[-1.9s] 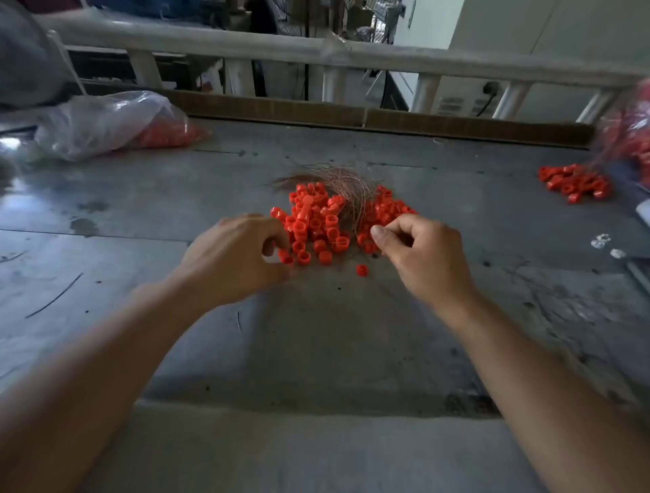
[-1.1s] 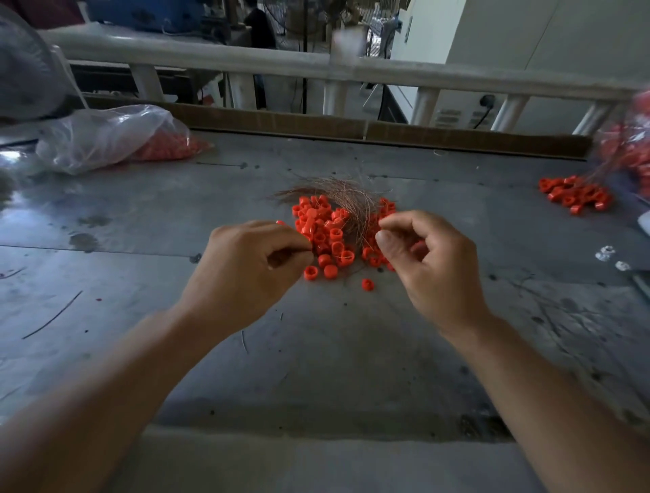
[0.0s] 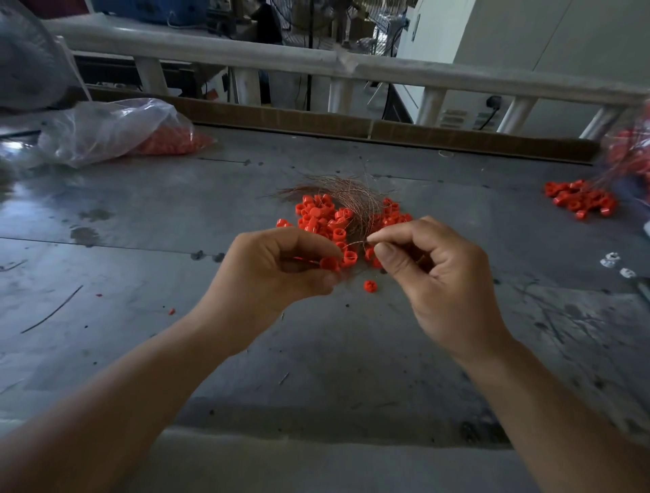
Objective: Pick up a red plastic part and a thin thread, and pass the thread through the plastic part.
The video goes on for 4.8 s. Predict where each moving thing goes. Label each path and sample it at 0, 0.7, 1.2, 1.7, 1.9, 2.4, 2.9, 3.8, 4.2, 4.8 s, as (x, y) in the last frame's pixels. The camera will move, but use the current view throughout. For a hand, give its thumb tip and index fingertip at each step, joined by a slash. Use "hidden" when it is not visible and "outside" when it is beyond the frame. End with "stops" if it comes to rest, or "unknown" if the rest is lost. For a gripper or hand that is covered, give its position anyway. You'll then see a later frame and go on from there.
red plastic cap: (329, 264) (338, 267) (342, 266) (341, 260) (340, 258) (353, 253) (356, 257) (352, 260) (354, 266) (357, 284)
thin copper-colored thread: (356, 243) (359, 252) (357, 252) (354, 262) (353, 262) (368, 260) (369, 263) (371, 266) (371, 280) (383, 314)
left hand: (337, 286)/(346, 255) (343, 294)/(356, 263) (348, 292)/(357, 265) (349, 288)/(353, 260) (350, 287)/(354, 253) (339, 274)/(362, 242) (344, 276)/(365, 243) (343, 281)/(367, 253) (345, 283)/(367, 260) (349, 295)/(372, 275)
right hand: (371, 242)/(365, 233) (363, 252)/(361, 261) (361, 253)/(363, 262) (349, 267)/(351, 278) (353, 267)/(354, 282) (359, 262)/(366, 277) (361, 263)/(367, 280) (369, 272)/(373, 279) (351, 287)/(362, 294) (416, 254)/(422, 261)

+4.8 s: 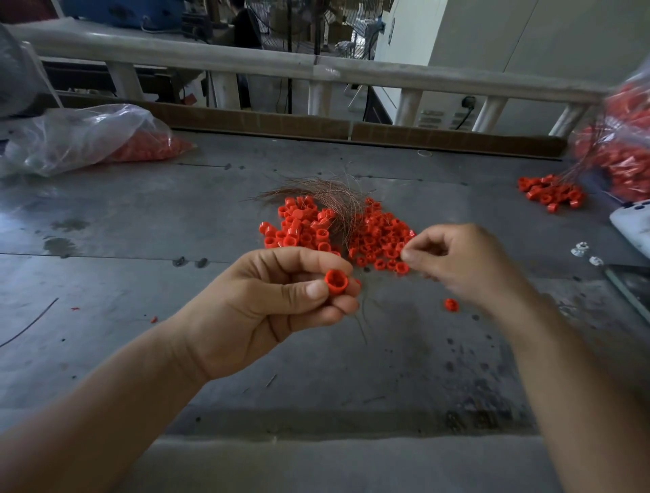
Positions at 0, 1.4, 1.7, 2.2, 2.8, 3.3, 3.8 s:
red plastic cap: (336, 282) (323, 277) (323, 277) (319, 270) (324, 277) (331, 282) (329, 289)
small red plastic insert: (402, 268) (349, 259) (349, 257) (330, 268) (330, 276) (334, 282) (334, 288)
left hand: (328, 293)/(351, 272) (314, 293)/(341, 270) (317, 292)/(336, 275) (317, 287)/(338, 268) (323, 290)/(345, 266) (328, 297)/(348, 275) (326, 303)/(339, 272)
right hand: (397, 251)/(403, 258) (353, 263)/(338, 251) (352, 263)/(337, 251) (324, 280)/(320, 257) (324, 283)/(325, 247) (330, 290)/(326, 266) (322, 302)/(321, 273)

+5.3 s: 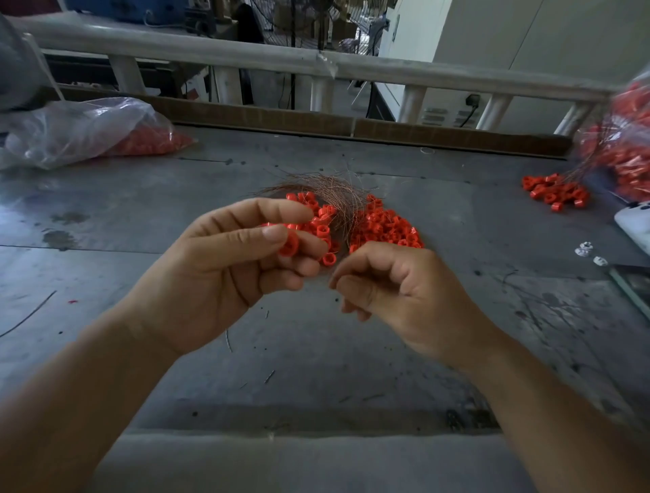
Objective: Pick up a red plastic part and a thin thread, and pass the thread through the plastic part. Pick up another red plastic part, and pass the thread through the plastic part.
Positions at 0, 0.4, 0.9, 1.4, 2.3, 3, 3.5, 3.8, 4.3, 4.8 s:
red plastic cap: (288, 244) (280, 301) (272, 358) stops
thin copper-colored thread: (327, 278) (331, 321) (335, 355) (337, 377) (349, 398) stops
red plastic cap: hidden hidden hidden hidden (290, 261) (324, 299) (314, 263) (316, 266) (311, 261) (319, 261)
thin copper-colored thread: hidden hidden hidden hidden (336, 261) (318, 281) (337, 247) (341, 251) (346, 245) (340, 253)
left hand: (286, 241)/(315, 219) (294, 368)/(292, 359) (279, 268)/(275, 268) (282, 261)/(272, 264) (300, 270)/(300, 257) (340, 321)/(353, 290) (324, 290)/(338, 250) (329, 288)/(341, 252) (328, 285)/(336, 247) (324, 288)/(333, 251)
right hand: (330, 286)/(329, 287) (330, 354)/(338, 365) (323, 350)/(326, 337) (293, 357)/(280, 341) (349, 265)/(333, 247) (322, 263)/(312, 260) (332, 249)/(325, 200) (331, 253)/(322, 214) (357, 238)/(350, 241) (348, 247)/(343, 251)

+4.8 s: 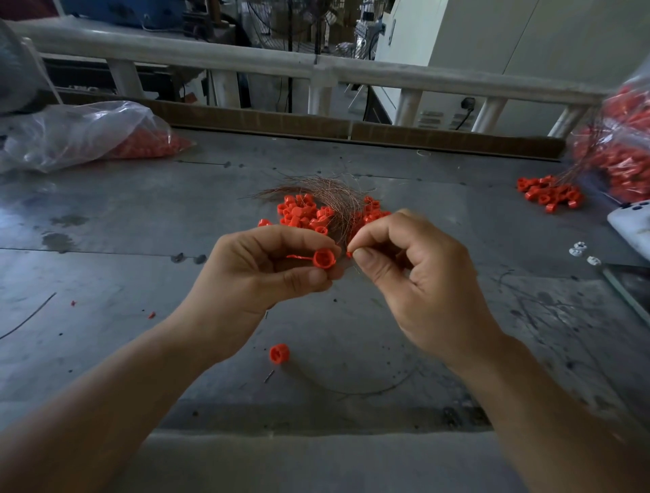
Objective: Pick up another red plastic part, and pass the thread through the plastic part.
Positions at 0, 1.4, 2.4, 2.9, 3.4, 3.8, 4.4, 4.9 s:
red plastic cap: (324, 259) (332, 255) (333, 265) (335, 276) stops
thin copper-colored thread: (343, 252) (346, 252) (352, 273) (389, 312) (388, 311) (411, 327) (406, 325) (391, 314)
small red plastic insert: hidden hidden hidden (374, 269) (374, 274) (386, 245) (367, 256) (359, 257)
left hand: (330, 285)/(336, 250) (322, 278)/(348, 242) (321, 280)/(348, 253) (321, 287)/(347, 268) (324, 291)/(349, 270) (325, 291)/(351, 274) stops
right hand: (350, 246)/(346, 250) (344, 261)/(341, 262) (341, 270)/(362, 251) (384, 249)/(393, 253) (374, 268)/(365, 260) (384, 238)/(365, 238) (361, 258)/(355, 245) (344, 266)/(346, 249)

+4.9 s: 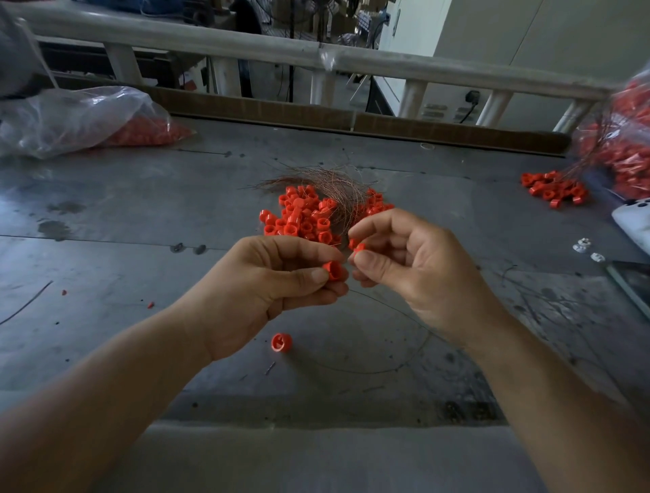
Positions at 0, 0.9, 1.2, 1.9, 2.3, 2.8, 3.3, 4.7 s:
red plastic cap: (331, 270) (325, 270) (327, 272) (331, 272) (337, 288) (335, 289) hidden (284, 342)
thin copper-colored thread: (391, 308) hidden hidden (373, 319) hidden hidden hidden hidden
small red plastic insert: (360, 249) (332, 270) (332, 272) (337, 272) (343, 287) hidden hidden hidden
left hand: (323, 284)/(349, 268) (323, 282)/(335, 265) (324, 282)/(338, 268) (328, 282)/(349, 276) (332, 297)/(348, 264) (348, 306)/(355, 238) (355, 292)/(354, 256) (307, 273)/(300, 252)
right hand: (344, 258)/(346, 241) (323, 282)/(318, 251) (324, 283)/(318, 255) (329, 280)/(325, 249) (327, 302)/(306, 263) (322, 297)/(321, 298) (311, 331)/(315, 289) (313, 344)/(309, 339)

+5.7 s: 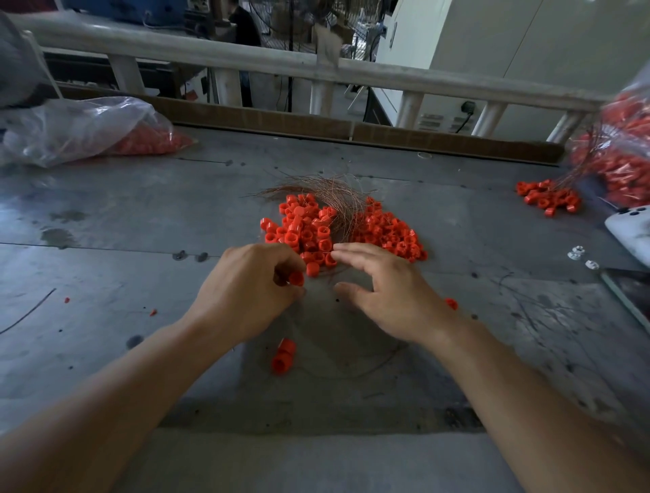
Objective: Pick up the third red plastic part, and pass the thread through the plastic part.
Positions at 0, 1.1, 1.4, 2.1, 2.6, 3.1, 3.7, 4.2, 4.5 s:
red plastic cap: (296, 278) (328, 294) (330, 295) (313, 271) (312, 266) (317, 261) (313, 266) (329, 264) (334, 264)
thin copper-colored thread: hidden hidden hidden hidden (352, 247) (343, 253) (341, 269) (350, 255) (347, 257)
left hand: (302, 289)/(308, 270) (332, 309)/(341, 292) (333, 312)/(341, 294) (312, 279)/(325, 263) (323, 288)/(332, 257) (329, 284)/(345, 247) (334, 282)/(346, 265) (329, 293)/(343, 256) (330, 289)/(352, 244)
right hand: (331, 279)/(324, 239) (329, 263)/(321, 245) (327, 268)/(319, 260) (507, 160)/(505, 164) (363, 242)/(358, 227) (342, 260)/(345, 249) (342, 265)/(336, 262) (354, 250)/(351, 256) (344, 258)/(342, 264)

